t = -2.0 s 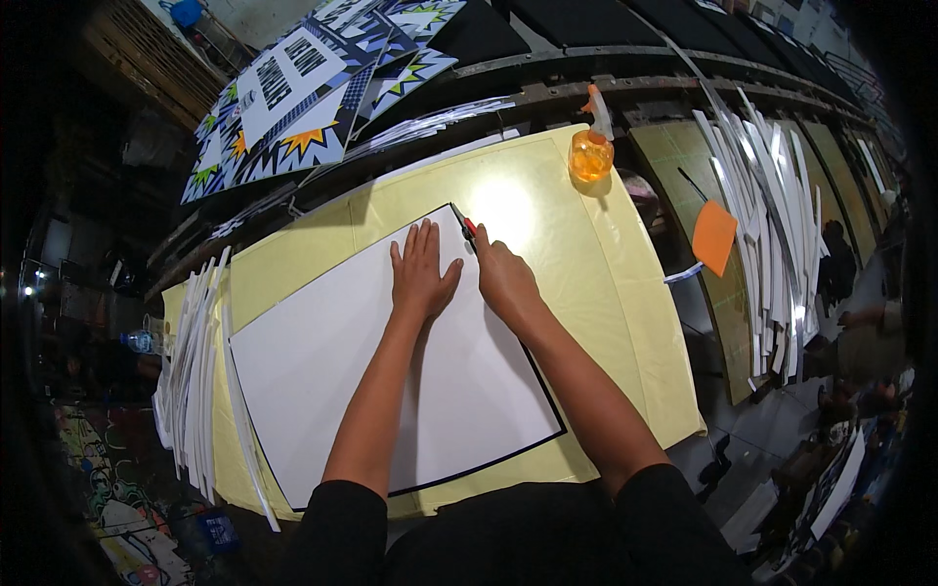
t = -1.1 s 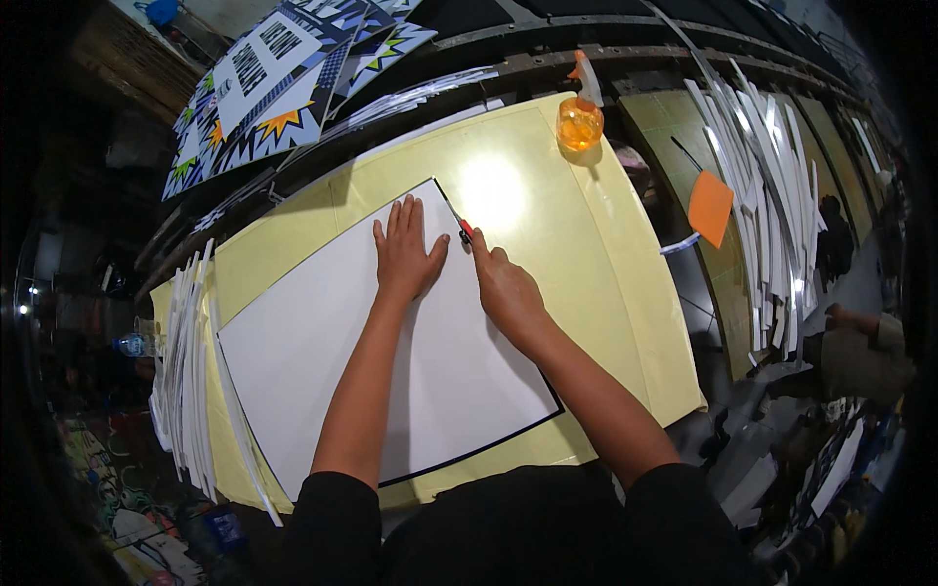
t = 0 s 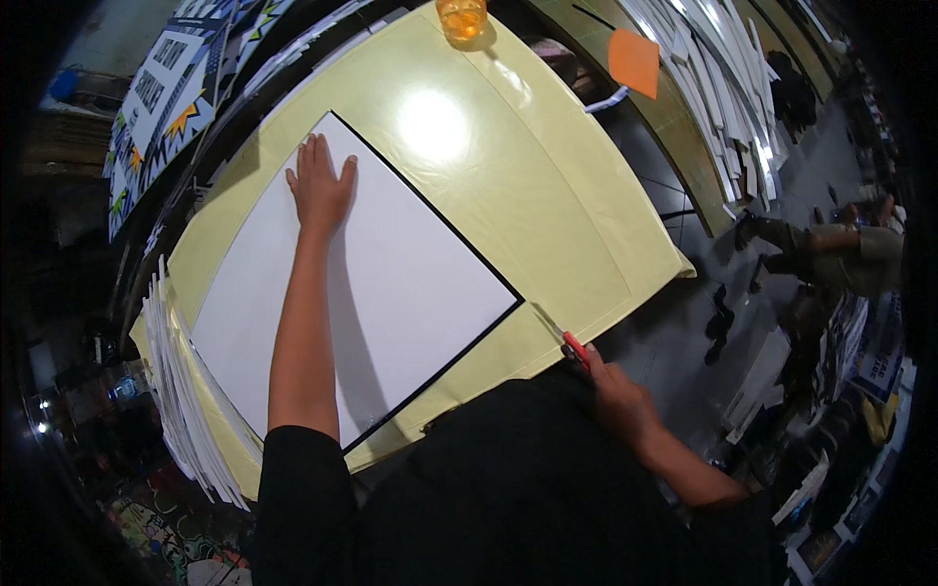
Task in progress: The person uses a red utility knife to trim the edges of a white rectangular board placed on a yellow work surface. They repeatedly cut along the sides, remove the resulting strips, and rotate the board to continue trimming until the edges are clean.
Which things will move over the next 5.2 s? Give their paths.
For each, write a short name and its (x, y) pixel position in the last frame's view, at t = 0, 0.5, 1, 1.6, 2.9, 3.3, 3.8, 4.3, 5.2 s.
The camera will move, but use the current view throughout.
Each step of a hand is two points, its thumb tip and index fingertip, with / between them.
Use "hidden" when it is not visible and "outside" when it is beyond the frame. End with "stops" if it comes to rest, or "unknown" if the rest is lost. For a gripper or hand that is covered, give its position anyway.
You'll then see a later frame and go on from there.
red utility knife: (575, 347) (356, 130) (345, 125) (382, 161) (373, 131) (352, 128) (357, 137) (527, 297) (701, 159)
right hand: (599, 387)/(586, 348) (387, 165)/(380, 129) (371, 158)/(369, 124) (423, 202)/(408, 164) (409, 167)/(395, 130) (385, 160)/(377, 126) (393, 169)/(384, 138) (569, 344)/(547, 298) (707, 202)/(707, 166)

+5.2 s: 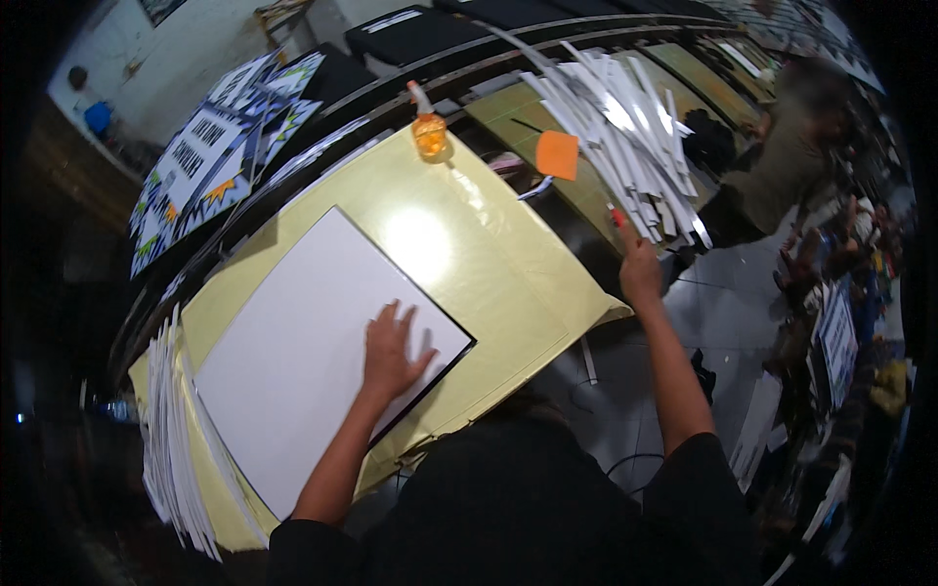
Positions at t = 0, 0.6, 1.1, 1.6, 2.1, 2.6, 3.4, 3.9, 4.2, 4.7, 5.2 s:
thin black-and-white edge strip: (406, 274) (406, 274) (406, 274) (403, 274) (403, 274) (403, 274) (361, 177) (354, 51) (561, 390) (504, 453) (485, 457)
left hand: (431, 351)/(412, 308) (460, 373)/(434, 341) (456, 368)/(435, 342) (459, 366)/(438, 341) (459, 366)/(439, 341) (459, 365)/(440, 340) (456, 367)/(435, 343) (455, 372)/(429, 346) (546, 383)/(501, 323) (491, 462)/(491, 456) (470, 529)/(461, 528)
right hand: (632, 253)/(626, 223) (631, 232)/(629, 207) (502, 340)/(492, 330) (487, 345)/(476, 343) (485, 344)/(482, 341) (485, 344)/(479, 340) (370, 107)/(372, 96) (416, 55)/(409, 34) (562, 381)/(555, 378) (522, 446)/(510, 440) (492, 462)/(489, 459)

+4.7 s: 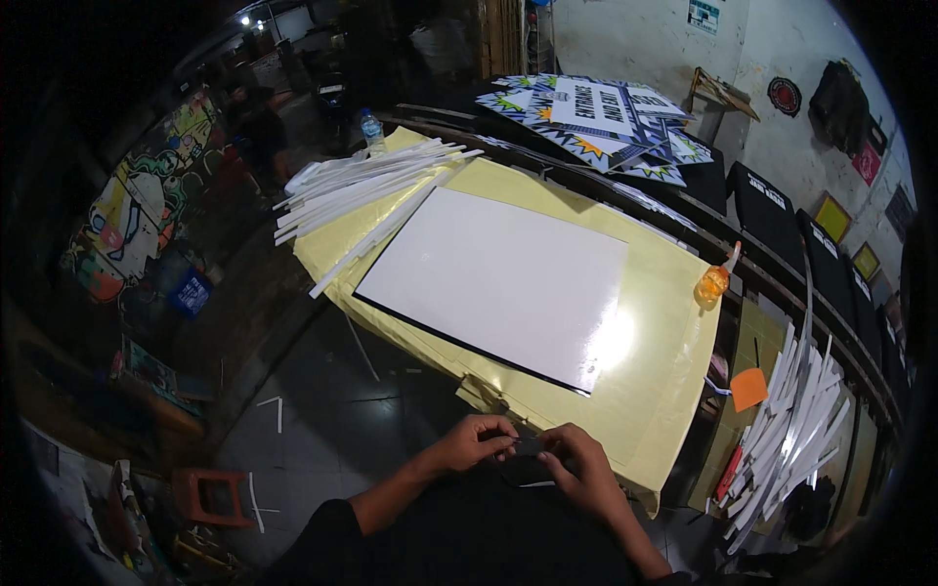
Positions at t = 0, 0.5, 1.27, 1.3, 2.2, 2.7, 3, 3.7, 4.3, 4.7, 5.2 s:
white rectangular board: (501, 286) (501, 286) (501, 286) (501, 286) (501, 286) (506, 282) (502, 278) (486, 280) (432, 272) (434, 238) (490, 243)
thin black-and-white edge strip: (531, 445) (517, 437) (670, 524) (669, 520) hidden hidden hidden hidden hidden hidden hidden
left hand: (511, 443)/(515, 442) (391, 464)/(389, 457) (401, 473)/(401, 469) (403, 477)/(403, 473) (409, 505)/(406, 499) (356, 357)/(350, 341) (380, 306)/(367, 296) (363, 308)/(356, 305) (362, 326)/(379, 322) (301, 307)/(318, 286) (323, 209)/(310, 179)
right hand: (544, 456)/(548, 443) (509, 445)/(513, 440) (679, 525)/(686, 522) (684, 520)/(690, 517) (594, 413)/(614, 388) (612, 374)/(634, 371) (618, 368)/(633, 370) (580, 371)/(575, 378) (418, 369)/(438, 352) (588, 352)/(603, 334) (489, 339)/(493, 335)

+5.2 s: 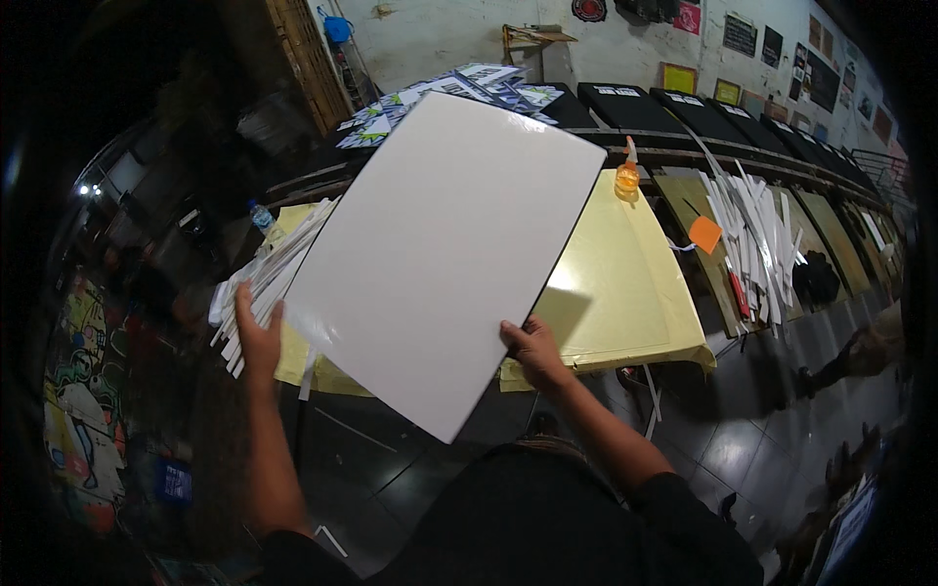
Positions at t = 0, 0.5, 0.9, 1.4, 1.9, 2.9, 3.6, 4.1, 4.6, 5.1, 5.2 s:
white rectangular board: (440, 252) (475, 283) (484, 282) (473, 281) stops
red utility knife: (739, 293) (739, 293) (739, 293) (739, 293) (739, 293) (739, 292) (592, 212) (563, 209) stops
left hand: (277, 304)/(247, 281) (416, 376)/(399, 341) (402, 368)/(393, 337) (395, 356)/(382, 332) (506, 314)/(486, 284) (504, 313)/(487, 281) (529, 291)/(517, 260) stops
right hand: (502, 322)/(500, 319) (442, 344)/(451, 348) (434, 344)/(435, 346) (503, 373)/(493, 373) (720, 313)/(730, 304) (738, 310)/(745, 299) (597, 240)/(597, 224) (568, 225)/(568, 220) (563, 227)/(568, 214) stops

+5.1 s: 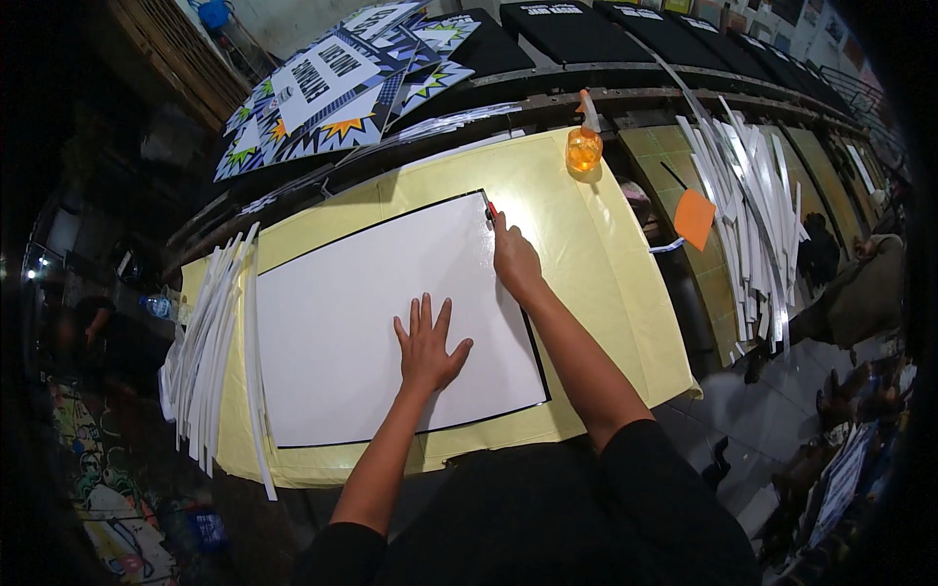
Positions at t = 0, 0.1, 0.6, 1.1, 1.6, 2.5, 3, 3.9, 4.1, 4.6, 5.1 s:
red utility knife: (492, 211) (493, 213) (491, 213) (521, 285) (564, 443) (499, 225) (490, 209) (541, 356) (559, 424) (573, 338) (494, 205)
right hand: (504, 242)/(506, 216) (505, 245)/(507, 218) (502, 236)/(504, 221) (534, 315)/(535, 294) (571, 486)/(579, 447) (510, 254)/(511, 225) (501, 237)/(501, 210) (553, 399)/(554, 361) (565, 468)/(570, 428) (576, 375)/(588, 336) (507, 242)/(508, 212)

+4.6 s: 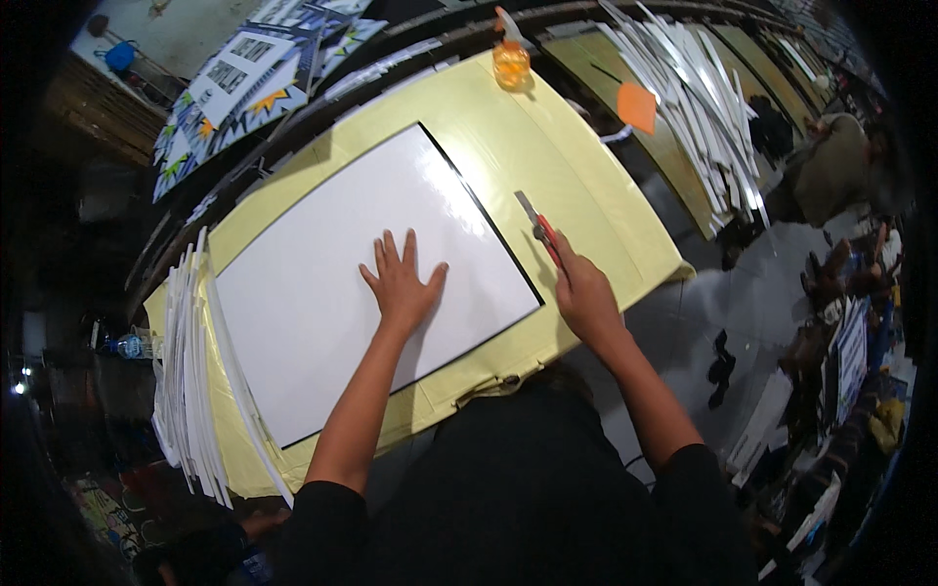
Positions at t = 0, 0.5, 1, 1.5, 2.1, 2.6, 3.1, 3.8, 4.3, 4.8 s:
red utility knife: (547, 231) (432, 137) stops
left hand: (441, 269)/(407, 235) (411, 170)/(393, 144) (418, 162)/(403, 139) stops
right hand: (561, 274)/(561, 231) (453, 167)/(448, 139) stops

